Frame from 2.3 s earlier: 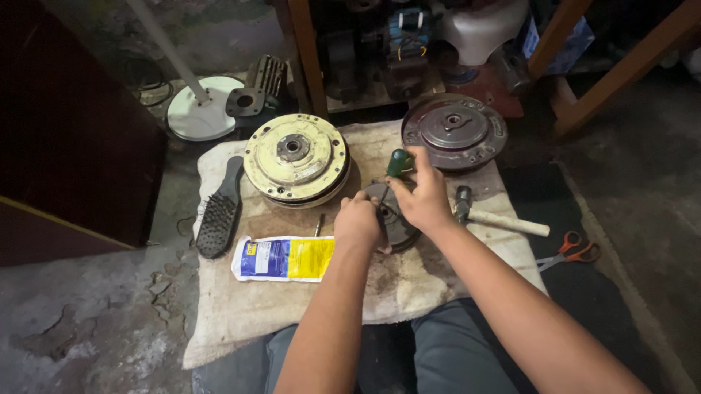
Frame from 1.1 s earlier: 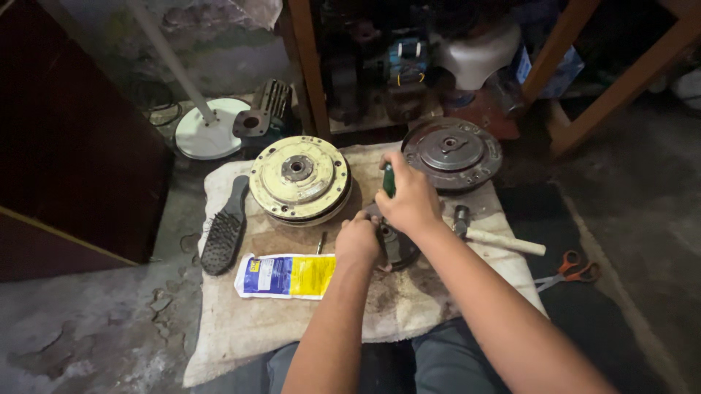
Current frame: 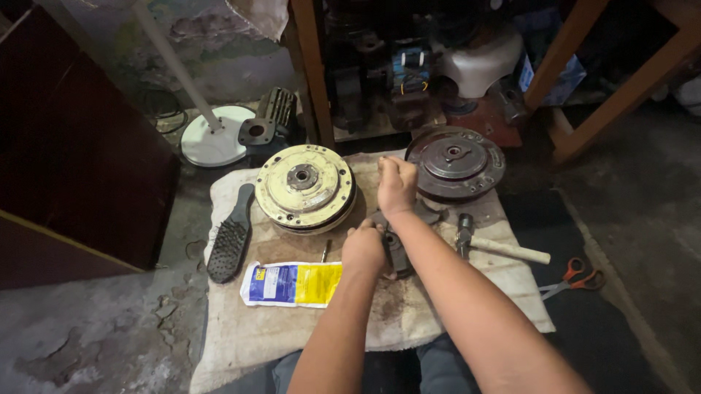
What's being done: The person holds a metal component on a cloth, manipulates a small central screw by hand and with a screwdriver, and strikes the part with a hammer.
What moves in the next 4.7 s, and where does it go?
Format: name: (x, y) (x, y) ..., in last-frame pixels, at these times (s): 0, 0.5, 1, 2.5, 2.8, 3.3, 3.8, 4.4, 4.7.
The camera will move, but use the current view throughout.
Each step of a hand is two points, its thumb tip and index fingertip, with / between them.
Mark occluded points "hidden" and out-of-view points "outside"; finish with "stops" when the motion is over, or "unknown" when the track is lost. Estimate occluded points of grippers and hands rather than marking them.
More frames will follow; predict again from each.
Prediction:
green-handled screwdriver: hidden hidden (386, 204) (389, 211) (394, 215) (381, 208) (389, 203) (386, 214) (393, 220)
left hand: (386, 277)/(381, 232) (383, 266)/(379, 235) (385, 257)/(378, 231) (384, 281)/(379, 236) stops
right hand: (385, 159)/(380, 173) (389, 160)/(389, 176) (375, 183)/(400, 184) (395, 206)/(386, 204) (401, 200)/(400, 197) (366, 217)/(365, 202) (391, 197)/(375, 189) (387, 208)/(372, 201) (395, 195)/(394, 193)

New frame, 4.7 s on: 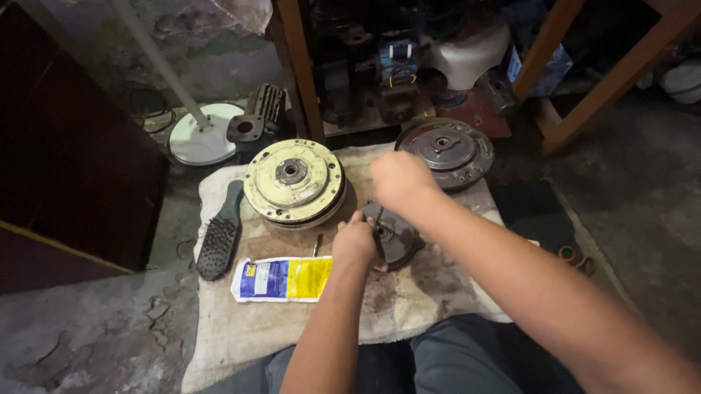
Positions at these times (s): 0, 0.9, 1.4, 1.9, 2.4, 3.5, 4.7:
green-handled screwdriver: (382, 209) (378, 212) (378, 214) (379, 212) (392, 202) (425, 218) (425, 218)
left hand: (377, 271)/(370, 223) (375, 270)/(370, 226) (375, 270)/(369, 224) (376, 270)/(370, 224) (375, 267)/(369, 221) (373, 252)/(369, 225) (381, 265)/(361, 212)
right hand: (384, 183)/(383, 182) (364, 190)/(378, 188) (372, 191)/(381, 188) (367, 192)/(383, 187) (394, 196)/(404, 191) (378, 222)/(381, 211) (379, 216)/(382, 212)

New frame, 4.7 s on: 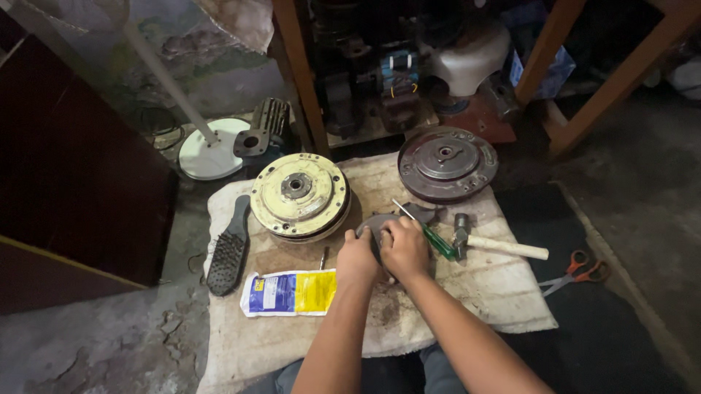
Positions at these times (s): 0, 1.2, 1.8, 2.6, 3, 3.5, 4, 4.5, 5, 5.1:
green-handled screwdriver: (428, 232) (428, 232) (428, 232) (428, 232) (428, 232) (418, 236) (402, 211) (381, 225) stops
left hand: (386, 282)/(365, 229) (386, 277)/(345, 219) (388, 283)/(346, 220) (387, 284)/(343, 220) (387, 285)/(348, 222) (382, 285)/(360, 228) stops
right hand: (383, 232)/(386, 228) (381, 237)/(388, 231) (385, 238)/(382, 231) (390, 224)/(393, 219) (400, 213)/(407, 202) (431, 255)/(426, 226) (408, 201)/(409, 182) (390, 220)/(385, 194) stops

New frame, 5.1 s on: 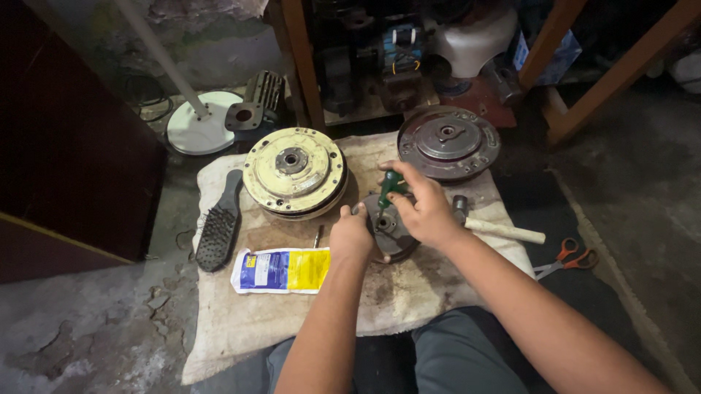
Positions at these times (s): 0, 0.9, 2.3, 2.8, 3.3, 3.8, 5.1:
green-handled screwdriver: (387, 193) (386, 197) (372, 217) hidden hidden hidden (390, 210)
left hand: (381, 261)/(359, 203) (383, 264)/(358, 204) (376, 252)/(360, 208) (365, 213)/(365, 212) (379, 265)/(369, 218) (382, 266)/(363, 210) (382, 266)/(360, 209)
right hand: (391, 195)/(385, 165) (392, 199)/(383, 170) (359, 154)/(358, 173) (399, 145)/(384, 155) (377, 150)/(372, 173) (376, 153)/(370, 172) (410, 155)/(406, 175)

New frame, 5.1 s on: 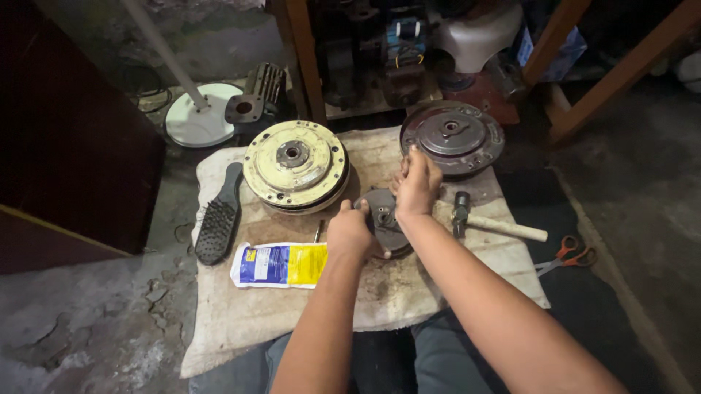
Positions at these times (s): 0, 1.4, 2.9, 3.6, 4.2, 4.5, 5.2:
green-handled screwdriver: (394, 202) (390, 207) (373, 194) (379, 194) (388, 191) (385, 188) (384, 203)
right hand: (415, 148)/(410, 168) (406, 155)/(401, 177) (362, 163)/(371, 182) (382, 201)/(376, 193) (396, 190)/(382, 185) (369, 206)/(369, 190) (381, 191)/(383, 189)

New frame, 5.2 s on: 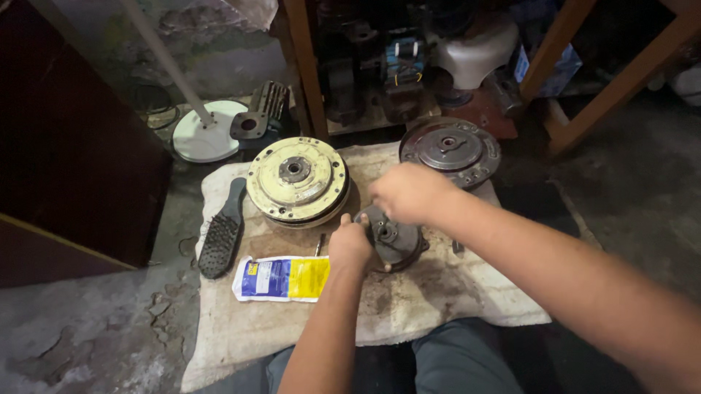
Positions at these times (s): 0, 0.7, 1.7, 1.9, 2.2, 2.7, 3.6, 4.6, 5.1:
green-handled screwdriver: (384, 217) (421, 169) (434, 214) stops
right hand: (381, 205)/(383, 203) (429, 170)/(426, 157) (376, 244)/(377, 231) (378, 242)/(384, 229) (380, 241)/(384, 230) stops

